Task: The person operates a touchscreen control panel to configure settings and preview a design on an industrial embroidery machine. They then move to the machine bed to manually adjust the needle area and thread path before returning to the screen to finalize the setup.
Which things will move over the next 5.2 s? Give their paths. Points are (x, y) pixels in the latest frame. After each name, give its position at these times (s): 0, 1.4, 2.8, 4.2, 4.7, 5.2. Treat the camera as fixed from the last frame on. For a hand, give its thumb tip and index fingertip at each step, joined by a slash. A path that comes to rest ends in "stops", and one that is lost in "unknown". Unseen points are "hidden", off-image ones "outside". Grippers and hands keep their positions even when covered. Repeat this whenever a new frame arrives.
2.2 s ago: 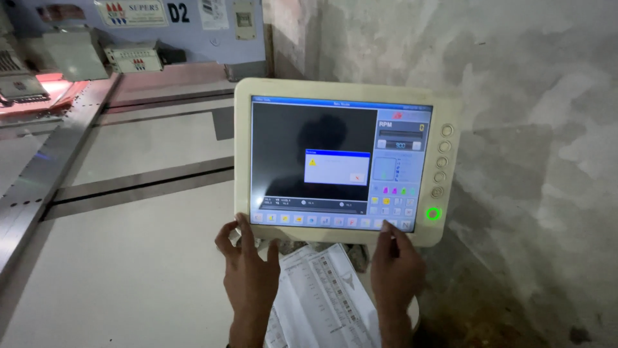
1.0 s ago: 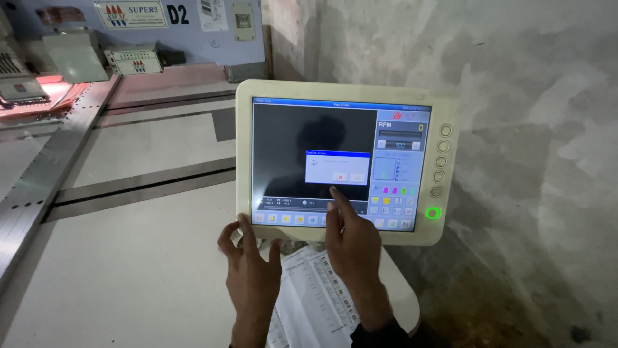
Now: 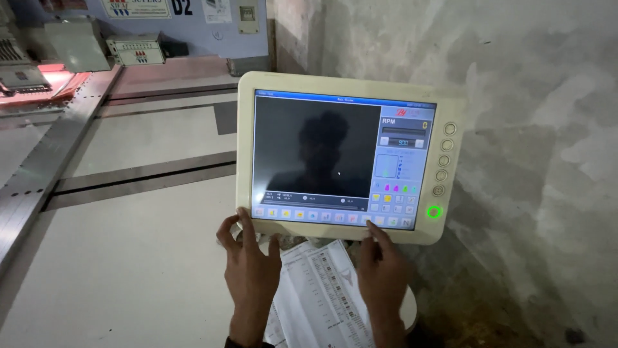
left hand: (275, 242)/(241, 208) outside unknown
right hand: (368, 238)/(367, 222) outside unknown

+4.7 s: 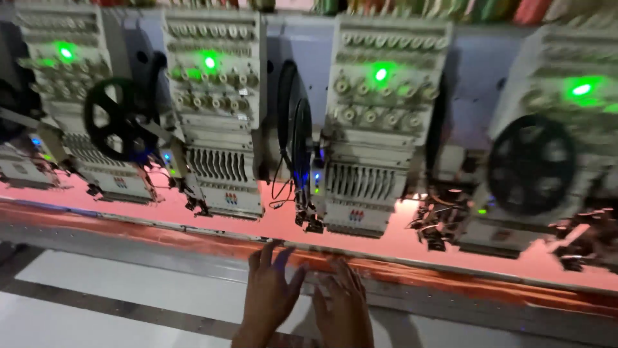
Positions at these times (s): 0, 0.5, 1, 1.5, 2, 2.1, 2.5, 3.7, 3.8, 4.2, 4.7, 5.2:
left hand: (304, 267)/(293, 247) (289, 212)/(288, 199) (292, 200)/(294, 195) (290, 236)/(288, 238) (301, 248)/(311, 237) (292, 238)/(304, 234) (298, 229)/(311, 246) (292, 271)/(288, 236) (287, 289)/(282, 249) outside unknown
right hand: (316, 288)/(317, 275) (306, 251)/(306, 250) (306, 252)/(307, 251) (307, 255)/(311, 246) (311, 256)/(312, 245) (313, 254)/(316, 247) (315, 255)/(322, 248) (316, 285)/(327, 246) (325, 304)/(339, 263) outside unknown

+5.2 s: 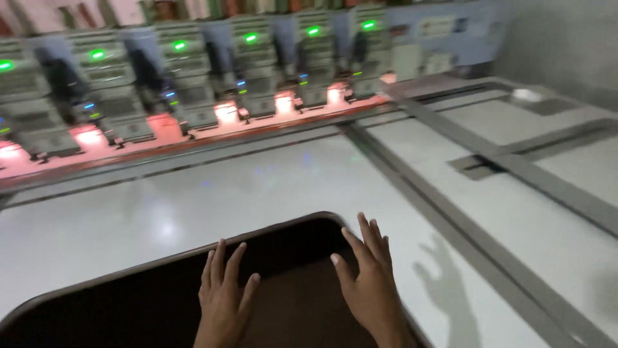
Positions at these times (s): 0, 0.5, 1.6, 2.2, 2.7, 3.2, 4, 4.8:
left hand: (255, 277)/(244, 246) (609, 347)/(587, 302) outside outside outside outside outside outside
right hand: (335, 257)/(343, 228) outside outside outside outside outside outside outside

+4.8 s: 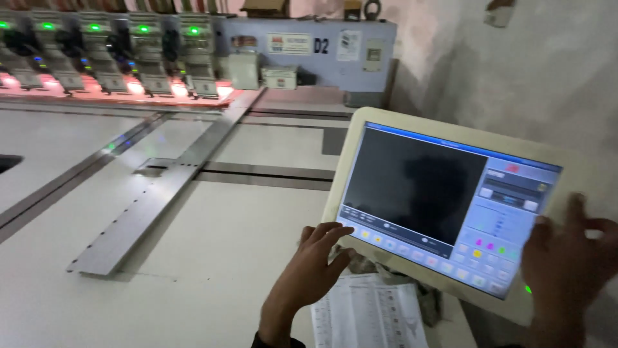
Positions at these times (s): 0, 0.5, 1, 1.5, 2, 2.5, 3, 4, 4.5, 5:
left hand: (352, 253)/(352, 230) (340, 257)/(339, 235) (333, 258)/(332, 235) (345, 261)/(344, 237) (347, 262)/(348, 239) (348, 265)/(348, 243) (352, 273)/(353, 250) outside/(84, 328) outside outside

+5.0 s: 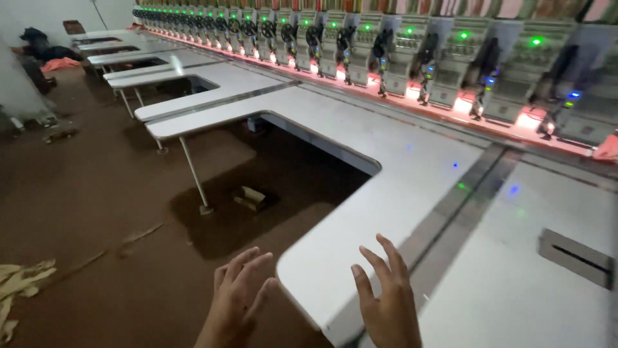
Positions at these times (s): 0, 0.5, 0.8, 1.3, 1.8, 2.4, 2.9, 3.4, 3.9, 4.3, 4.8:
left hand: (271, 279)/(268, 253) (246, 152)/(249, 143) (258, 123)/(263, 119) (308, 83)/(313, 82) (340, 73)/(344, 74) (349, 79)/(352, 79) (343, 75)/(347, 77) (315, 84)/(320, 84) (280, 117)/(288, 113) (273, 144)/(283, 140) (299, 276)/(325, 276)
right hand: (356, 266)/(359, 247) (295, 154)/(303, 147) (300, 127)/(307, 122) (333, 90)/(338, 88) (360, 88)/(365, 87) (364, 92)/(368, 90) (361, 91)/(367, 89) (338, 95)/(344, 94) (303, 124)/(314, 123) (293, 157)/(309, 151) outside

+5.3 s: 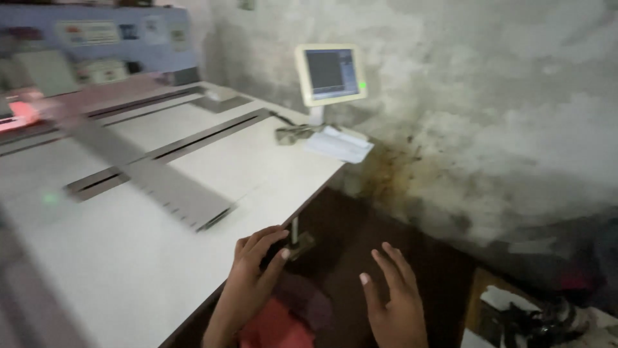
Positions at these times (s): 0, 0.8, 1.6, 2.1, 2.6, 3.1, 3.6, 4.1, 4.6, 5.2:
left hand: (285, 252)/(289, 234) (321, 124)/(319, 120) (353, 82)/(347, 80) (346, 84)/(339, 83) (342, 87)/(336, 86) (339, 92)/(332, 91) (327, 108)/(320, 103) (324, 111)/(321, 113) stops
right hand: (365, 276)/(372, 251) (368, 134)/(370, 126) (355, 77)/(357, 68) (352, 70)/(353, 62) (352, 69)/(354, 62) (353, 71)/(358, 62) (349, 103)/(346, 96) (340, 102)/(338, 95) (332, 72)/(331, 63) (324, 113)/(317, 106)

